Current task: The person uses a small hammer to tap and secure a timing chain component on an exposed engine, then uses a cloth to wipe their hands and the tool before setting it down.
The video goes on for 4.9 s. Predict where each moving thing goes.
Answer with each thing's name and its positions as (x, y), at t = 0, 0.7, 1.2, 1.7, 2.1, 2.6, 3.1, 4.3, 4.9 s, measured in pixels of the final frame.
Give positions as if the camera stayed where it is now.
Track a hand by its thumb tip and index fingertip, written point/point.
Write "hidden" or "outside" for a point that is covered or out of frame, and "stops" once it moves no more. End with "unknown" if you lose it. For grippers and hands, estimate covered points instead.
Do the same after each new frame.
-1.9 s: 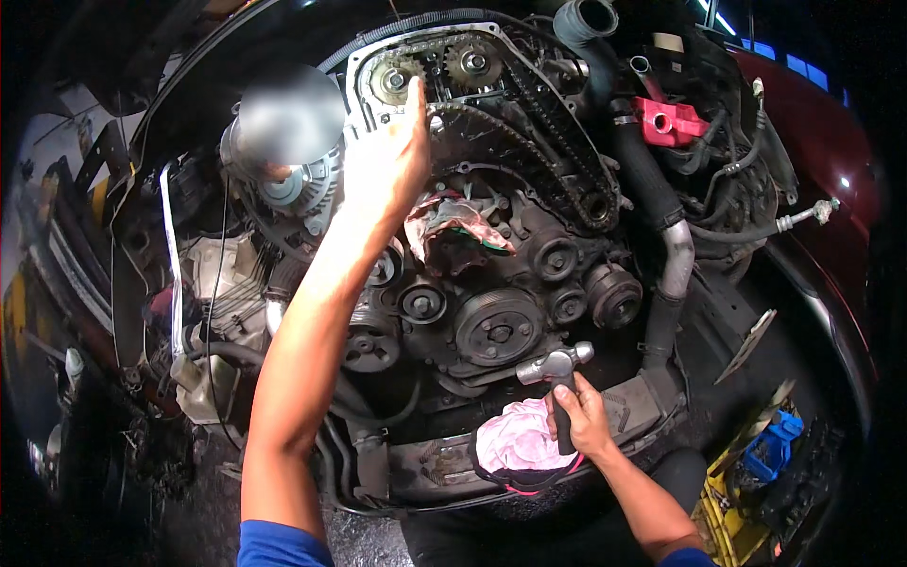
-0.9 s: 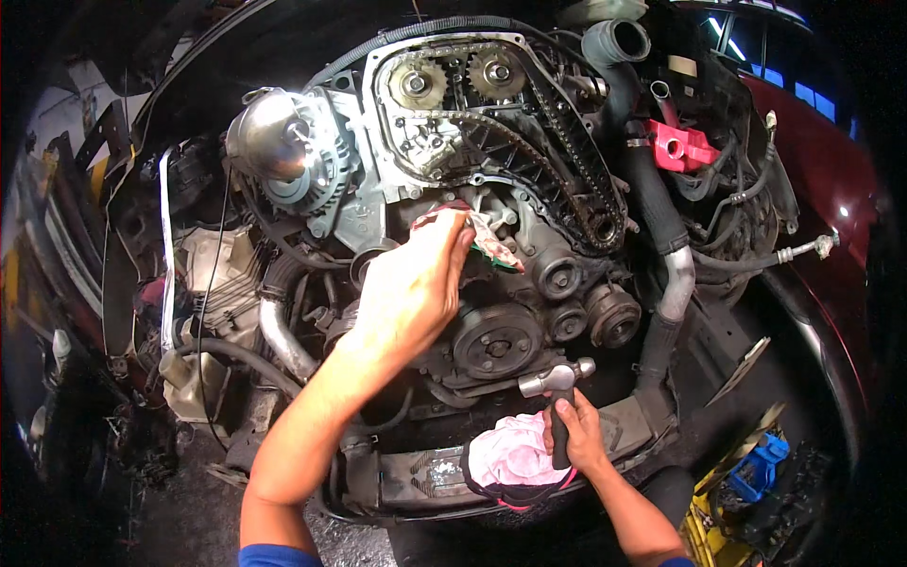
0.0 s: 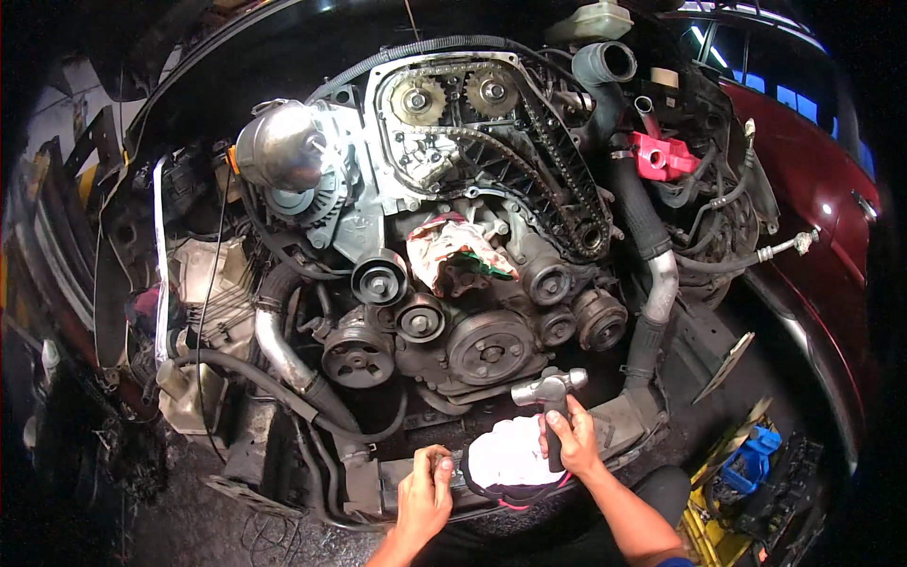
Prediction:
ball-peen hammer with black handle: (554, 410) (557, 409) (551, 444) (548, 457) stops
left hand: (452, 459)/(447, 458) (511, 478)/(496, 452) (488, 465)/(479, 451) (490, 465)/(489, 459) (490, 460)/(487, 457) stops
right hand: (549, 413)/(546, 406) (563, 409)/(553, 404) (552, 462)/(550, 427) (546, 475)/(542, 442) (551, 149)/(541, 132) (499, 102)/(490, 76) (503, 103)/(493, 78) (493, 102)/(484, 77) (493, 98)/(483, 77)

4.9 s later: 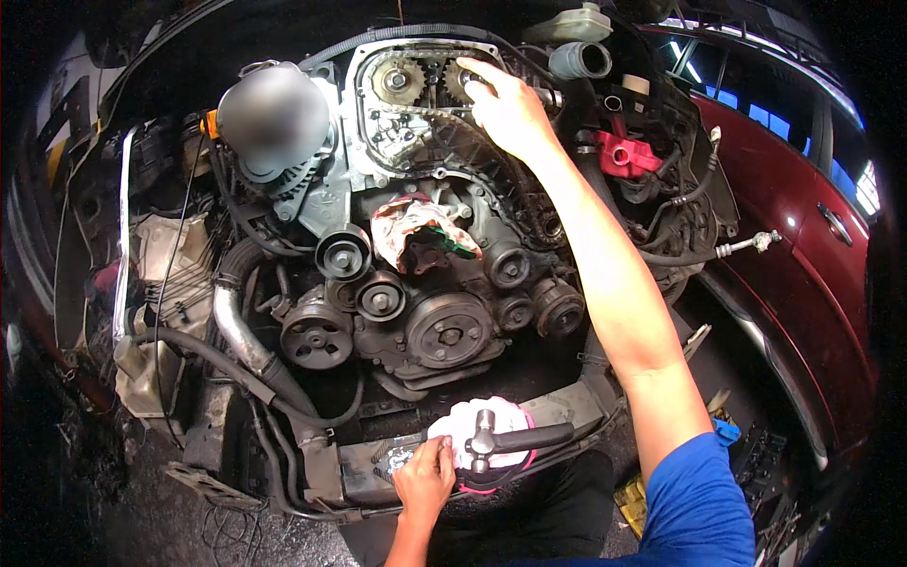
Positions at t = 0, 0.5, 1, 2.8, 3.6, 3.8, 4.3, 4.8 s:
small metal punch: hidden hidden hidden (428, 400) (419, 86) (432, 65) (443, 50) hidden
left hand: (446, 442)/(443, 442) (447, 441)/(443, 441) (446, 441)/(442, 441) (429, 418)/(428, 395) (431, 103)/(429, 85) (445, 74)/(443, 61) (426, 71)/(438, 53) (431, 73)/(450, 58)
right hand: (471, 86)/(463, 66) (472, 92)/(460, 71) (470, 92)/(456, 69) (493, 461)/(488, 425) (496, 457)/(498, 430) stops

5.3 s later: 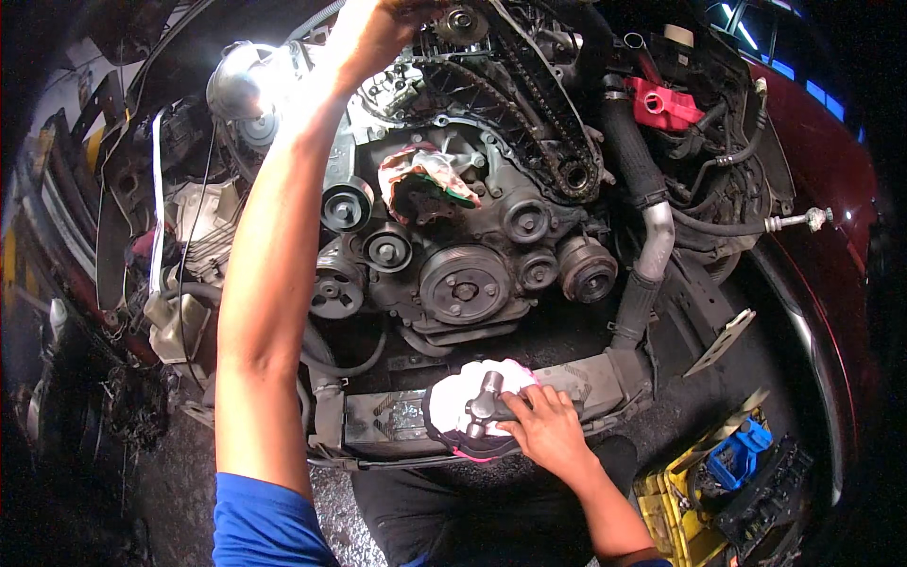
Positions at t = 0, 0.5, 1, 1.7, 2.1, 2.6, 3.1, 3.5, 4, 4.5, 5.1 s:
ball-peen hammer with black handle: (510, 407) (510, 407) (510, 407) (510, 407) (510, 407) (513, 407) (566, 343) (599, 259) (627, 248) (575, 173) (514, 40)
left hand: (427, 20)/(437, 2) (436, 14)/(441, 2) (406, 12)/outside (433, 16)/(433, 9) (431, 21)/(434, 12) (434, 18)/(432, 12) (436, 16)/(434, 10) (435, 14)/(431, 8) (434, 16)/(436, 4) (433, 18)/(437, 6) (423, 22)/(441, 14)
right hand: (503, 426)/(508, 398) (504, 426)/(508, 397) (503, 426)/(507, 398) (504, 425)/(509, 397) (506, 425)/(509, 397) (506, 426)/(510, 397) (582, 348)/(559, 339) (580, 268)/(583, 226) (599, 255)/(615, 228) (536, 184)/(569, 149) (480, 47)/(509, 1)

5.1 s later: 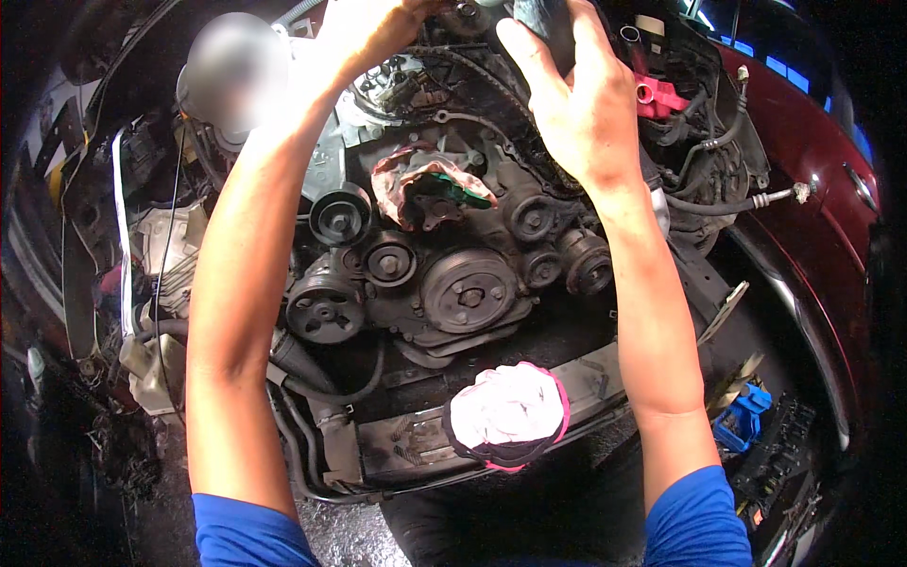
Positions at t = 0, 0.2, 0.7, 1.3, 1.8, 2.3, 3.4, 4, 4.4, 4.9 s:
ball-peen hammer with black handle: (547, 28) (541, 26) (524, 22) (516, 22) (509, 24) (517, 19) (553, 41) (551, 41) (552, 42) (522, 27)
right hand: (515, 33)/outside (510, 28)/outside (498, 28)/outside (487, 28)/outside (485, 30)/outside (486, 28)/outside (519, 48)/(563, 0) (519, 52)/(564, 2) (521, 55)/(567, 6) (495, 33)/outside

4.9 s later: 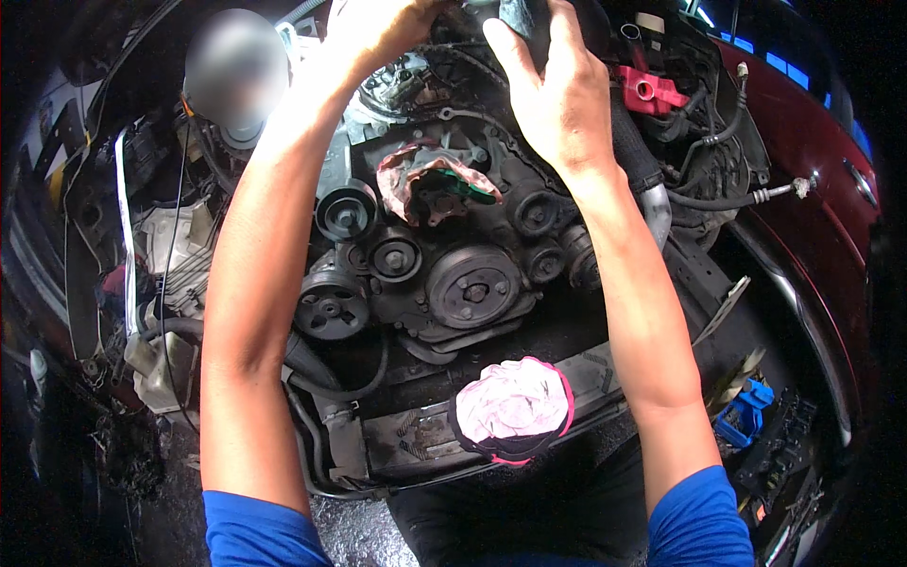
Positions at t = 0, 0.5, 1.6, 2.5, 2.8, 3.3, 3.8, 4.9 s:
ball-peen hammer with black handle: (527, 26) (531, 16) (617, 304) (553, 351) (554, 350) (554, 349) (556, 349) (742, 455)
small metal punch: hidden hidden hidden hidden hidden (434, 77) (494, 77) (728, 267)
left hand: (436, 10)/outside (434, 9)/outside (470, 193)/(479, 164) (431, 63)/(430, 18) (477, 91)/(474, 59) (423, 89)/(423, 53) (474, 89)/(469, 62) (726, 282)/(737, 256)
right hand: (501, 32)/outside (502, 23)/outside (606, 308)/(605, 287) (548, 349)/(542, 349) (549, 349)/(544, 350) (549, 349)/(544, 351) (550, 348)/(545, 348) (738, 454)/(731, 450)

